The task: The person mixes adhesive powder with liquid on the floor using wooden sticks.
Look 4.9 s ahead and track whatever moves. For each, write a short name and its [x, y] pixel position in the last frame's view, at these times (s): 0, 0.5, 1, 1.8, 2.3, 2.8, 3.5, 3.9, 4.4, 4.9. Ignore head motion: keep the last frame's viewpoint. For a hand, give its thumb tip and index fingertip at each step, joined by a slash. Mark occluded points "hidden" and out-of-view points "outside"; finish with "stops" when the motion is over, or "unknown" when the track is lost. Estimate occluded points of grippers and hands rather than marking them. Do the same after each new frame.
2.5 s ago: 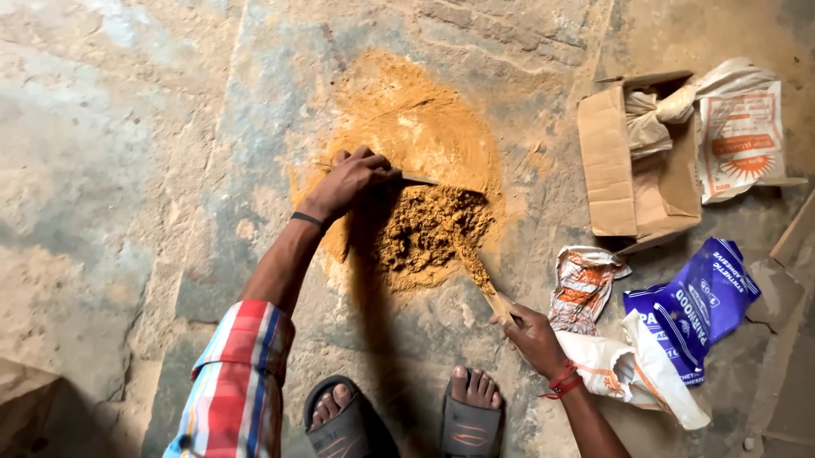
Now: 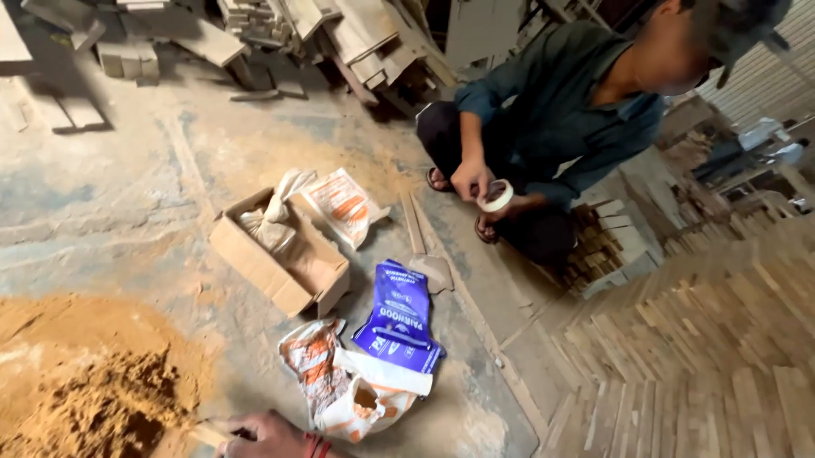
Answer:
flat wooden stick: hidden hidden outside [79, 455] outside outside [88, 433] [56, 421] [121, 439] [88, 422]
flat wooden stick: [214, 435] [218, 433] [176, 426] outside [219, 434] [217, 437] [190, 430] [178, 440] [202, 437] [174, 423]
right hand: [229, 446]/[217, 429] [230, 445]/[217, 438] [193, 441]/[189, 412] [192, 456]/[168, 450] [221, 427]/[211, 431] [225, 427]/[208, 428] [216, 432]/[202, 427] [218, 445]/[203, 439] [198, 427]/[176, 433] [197, 430]/[181, 425]

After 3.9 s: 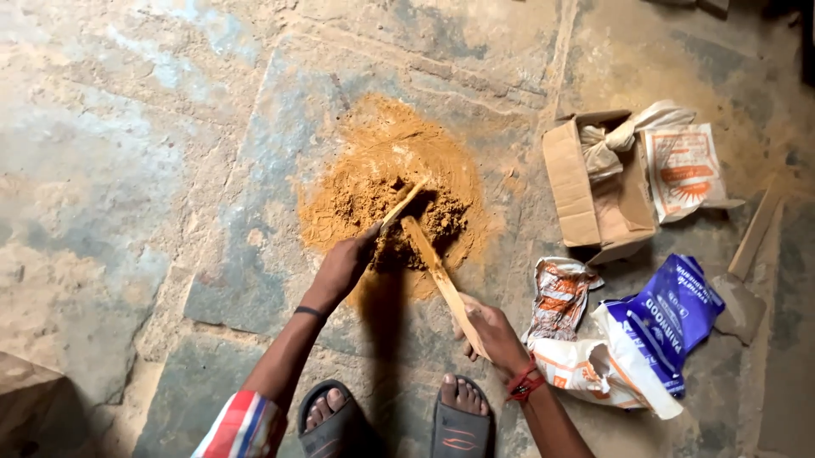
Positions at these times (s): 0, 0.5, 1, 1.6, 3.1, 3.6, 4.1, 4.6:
flat wooden stick: [392, 215] [422, 255] [407, 229] [426, 256] [418, 245] [392, 196] [408, 244] [384, 271]
flat wooden stick: [443, 282] [460, 294] [449, 270] [448, 279] [452, 273] [448, 271] [452, 275] [426, 253]
left hand: [368, 247]/[380, 222] [397, 301]/[403, 269] [381, 270]/[392, 241] [404, 303]/[407, 273] [398, 286]/[405, 259] [381, 240]/[377, 215] [395, 278]/[398, 270] [378, 266]/[397, 263]
right hand: [467, 308]/[454, 295] [465, 286]/[444, 276] [462, 287]/[448, 273] [462, 288]/[449, 277] [460, 280]/[449, 268] [462, 280]/[440, 280] [465, 288]/[452, 276] [448, 301]/[451, 276]

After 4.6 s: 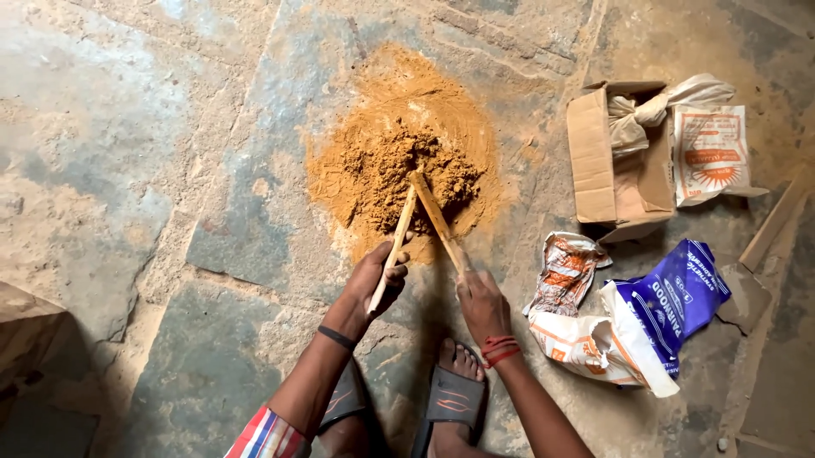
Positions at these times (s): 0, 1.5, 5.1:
flat wooden stick: [396, 244] [366, 208] hidden
flat wooden stick: [441, 229] [452, 211] [510, 227]
full purple adhesive pouch: [681, 291] [681, 291] outside
left hand: [391, 239]/[410, 237] [360, 249]/[348, 227] unknown
right hand: [460, 280]/[464, 255] [476, 249]/[471, 226] outside

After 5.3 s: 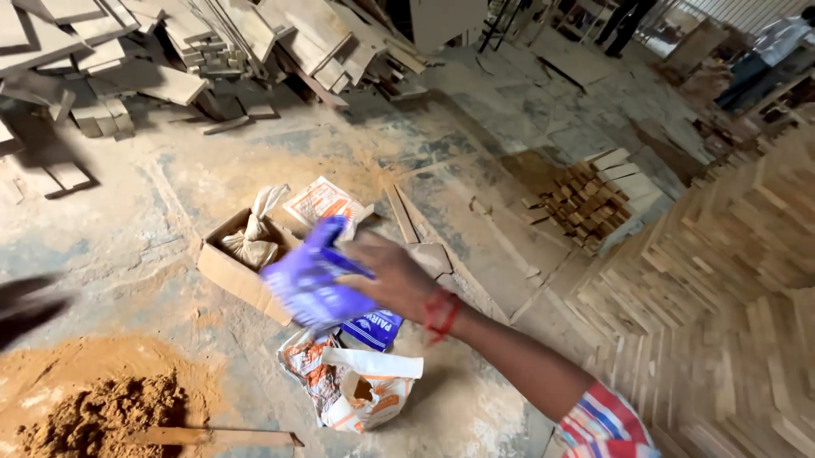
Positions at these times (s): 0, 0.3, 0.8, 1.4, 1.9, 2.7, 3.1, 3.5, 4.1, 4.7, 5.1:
full purple adhesive pouch: [316, 280] [202, 387] outside outside outside outside outside outside outside outside outside
left hand: [80, 268]/[96, 237] [179, 360]/[175, 316] outside outside outside outside outside outside outside outside outside
right hand: [340, 281]/[339, 259] [230, 369]/[210, 343] outside/[260, 448] outside/[229, 455] [230, 452]/[236, 450] outside outside outside outside outside outside

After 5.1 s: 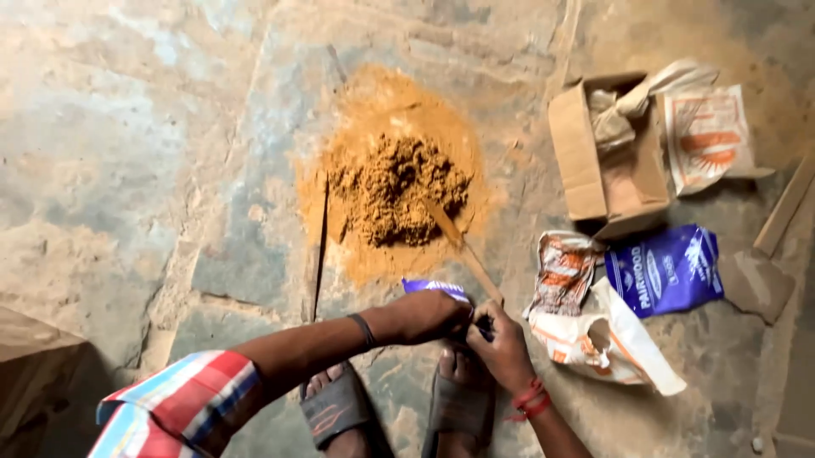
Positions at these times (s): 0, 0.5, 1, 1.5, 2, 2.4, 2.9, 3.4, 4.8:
full purple adhesive pouch: [437, 293] [440, 301] [345, 356] [312, 325] [298, 326] [304, 317] [301, 315] [307, 310] [309, 355]
left hand: [457, 328]/[455, 323] [466, 326]/[462, 322] [306, 335]/[313, 340] [240, 297]/[242, 298] [237, 289]/[234, 294] [243, 284]/[240, 289] [245, 266]/[241, 266] [251, 261]/[249, 264] [289, 313]/[296, 312]
right hand: [471, 327]/[478, 321] [475, 332]/[476, 335] [311, 332]/[326, 321] [252, 290]/[264, 284] [249, 283]/[258, 278] [262, 275]/[270, 270] [255, 259]/[263, 255] [264, 256]/[272, 253] [298, 317]/[309, 307]

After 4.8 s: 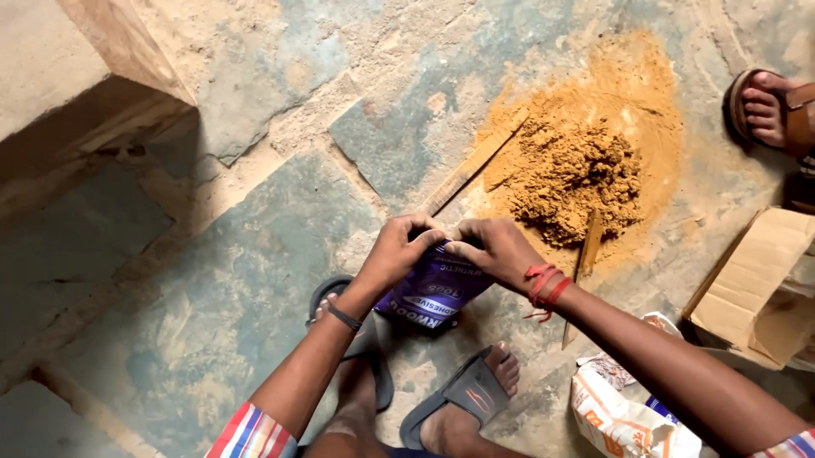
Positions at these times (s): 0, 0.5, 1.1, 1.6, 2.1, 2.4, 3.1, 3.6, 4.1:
full purple adhesive pouch: [433, 289] [437, 281] [440, 286] [443, 277] [449, 284] [448, 275] [438, 274] [441, 285] [429, 283]
left hand: [438, 236]/[439, 238] [457, 225]/[453, 235] [446, 222]/[445, 237] [458, 229]/[451, 227] [461, 208]/[456, 215] [466, 219]/[462, 221] [457, 229]/[447, 228] [474, 220]/[464, 219] [434, 184]/[438, 197]
right hand: [450, 249]/[457, 243] [460, 243]/[463, 241] [449, 250]/[459, 249] [463, 251]/[456, 236] [464, 246]/[464, 231] [470, 241]/[460, 222] [462, 241]/[463, 232] [461, 225]/[461, 233] [446, 230]/[448, 224]

